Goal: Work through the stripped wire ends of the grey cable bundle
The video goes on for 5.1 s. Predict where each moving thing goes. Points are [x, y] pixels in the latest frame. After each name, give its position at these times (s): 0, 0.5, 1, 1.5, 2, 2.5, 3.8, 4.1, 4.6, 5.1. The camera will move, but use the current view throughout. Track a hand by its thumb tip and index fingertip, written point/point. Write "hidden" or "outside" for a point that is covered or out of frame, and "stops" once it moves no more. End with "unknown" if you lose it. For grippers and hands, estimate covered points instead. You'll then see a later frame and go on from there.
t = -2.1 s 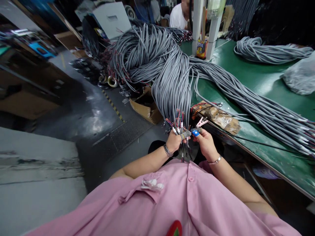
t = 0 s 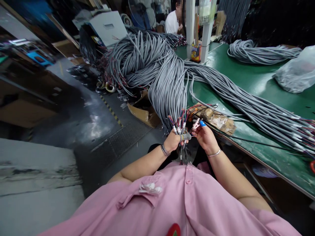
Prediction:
bunch of grey cables with stripped ends: [181, 131] [182, 129] [180, 131] [180, 129] [177, 131] [178, 129] [176, 129] [177, 129] [179, 131] [174, 132]
left hand: [191, 135]/[187, 138] [192, 132]/[189, 137] [191, 134]/[188, 137] [191, 131]/[188, 135] [189, 132]/[186, 135] [189, 130]/[187, 133] [187, 129]/[186, 133] [188, 129]/[187, 133] [189, 130]/[188, 135] [185, 132]/[184, 135]

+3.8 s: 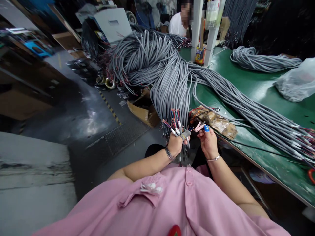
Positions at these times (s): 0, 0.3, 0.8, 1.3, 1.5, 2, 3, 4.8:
bunch of grey cables with stripped ends: [178, 131] [179, 131] [180, 133] [176, 134] [177, 134] [181, 136] [183, 132] [147, 131]
left hand: [189, 131]/[188, 135] [190, 131]/[189, 136] [191, 133]/[190, 137] [187, 134]/[185, 137] [188, 135]/[186, 138] [192, 139]/[188, 143] [195, 134]/[191, 139] [160, 131]/[163, 130]
right hand: [206, 127]/[203, 129] [204, 125]/[200, 127] [203, 125]/[200, 126] [205, 129]/[199, 131] [194, 135]/[192, 136] [194, 136]/[195, 138] [207, 125]/[200, 128] [200, 145]/[196, 140]

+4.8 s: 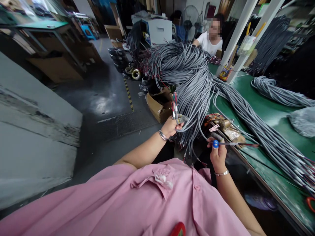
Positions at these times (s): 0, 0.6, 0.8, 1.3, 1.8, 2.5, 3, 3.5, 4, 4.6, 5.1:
bunch of grey cables with stripped ends: [176, 117] [195, 131] [195, 132] [198, 135] [193, 129] [194, 129] [194, 129] [195, 130] [194, 128] [194, 126] [202, 128]
left hand: [187, 120]/[187, 121] [207, 136]/[205, 135] [205, 136]/[204, 135] [204, 142]/[199, 142] [202, 133]/[198, 137] [202, 133]/[198, 137] [202, 133]/[198, 138] [203, 134]/[198, 139] [202, 133]/[198, 137] [204, 132]/[199, 134] [210, 135]/[204, 137]
right hand: [215, 142]/[211, 138] [195, 143]/[193, 144] [192, 147]/[192, 147] [205, 136]/[204, 137] [205, 137]/[204, 138] [206, 134]/[205, 136] [206, 135]/[204, 135] [204, 133]/[204, 135] [205, 132]/[205, 134] [219, 134]/[211, 135] [222, 128]/[212, 129]

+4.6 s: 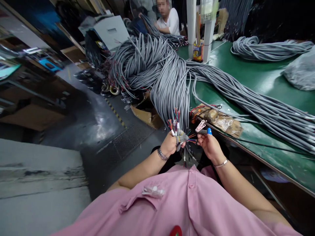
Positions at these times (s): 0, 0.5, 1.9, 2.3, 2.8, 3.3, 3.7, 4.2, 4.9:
bunch of grey cables with stripped ends: [177, 132] [186, 131] [187, 134] [182, 136] [184, 134] [182, 136] [182, 134] stops
left hand: [188, 136]/[184, 140] [196, 137]/[191, 141] [198, 137]/[194, 142] [194, 138]/[190, 144] [196, 137]/[192, 141] [193, 139]/[190, 143] [194, 135]/[191, 141] [193, 136]/[191, 141] [193, 134]/[191, 138]
right hand: [208, 130]/[200, 133] [208, 123]/[199, 127] [207, 122]/[200, 125] [210, 123]/[200, 127] [206, 123]/[200, 125] [210, 123]/[200, 126] [206, 124]/[201, 126] [208, 124]/[202, 126] [207, 124]/[202, 129]

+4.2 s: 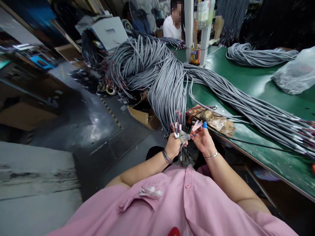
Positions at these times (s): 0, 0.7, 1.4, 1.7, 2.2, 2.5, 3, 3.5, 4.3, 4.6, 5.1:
bunch of grey cables with stripped ends: [179, 134] [178, 132] [178, 134] [176, 136] [181, 144] [179, 141] [178, 142] [174, 138] [172, 135] [179, 135] [183, 132]
left hand: [189, 135]/[187, 140] [188, 133]/[187, 137] [189, 134]/[187, 140] [187, 136]/[185, 141] [188, 148]/[186, 149] [188, 144]/[185, 145] [189, 147]/[186, 146] [184, 138]/[183, 142] [182, 136]/[182, 139] [190, 138]/[187, 142] [193, 137]/[189, 139]
right hand: [204, 123]/[198, 126] [203, 124]/[197, 129] [207, 124]/[197, 127] [204, 129]/[197, 134] [187, 143]/[188, 143] [187, 146]/[188, 140] [185, 140]/[186, 141] [185, 135]/[186, 138] [200, 132]/[193, 136] [204, 123]/[197, 127] [202, 121]/[196, 125]

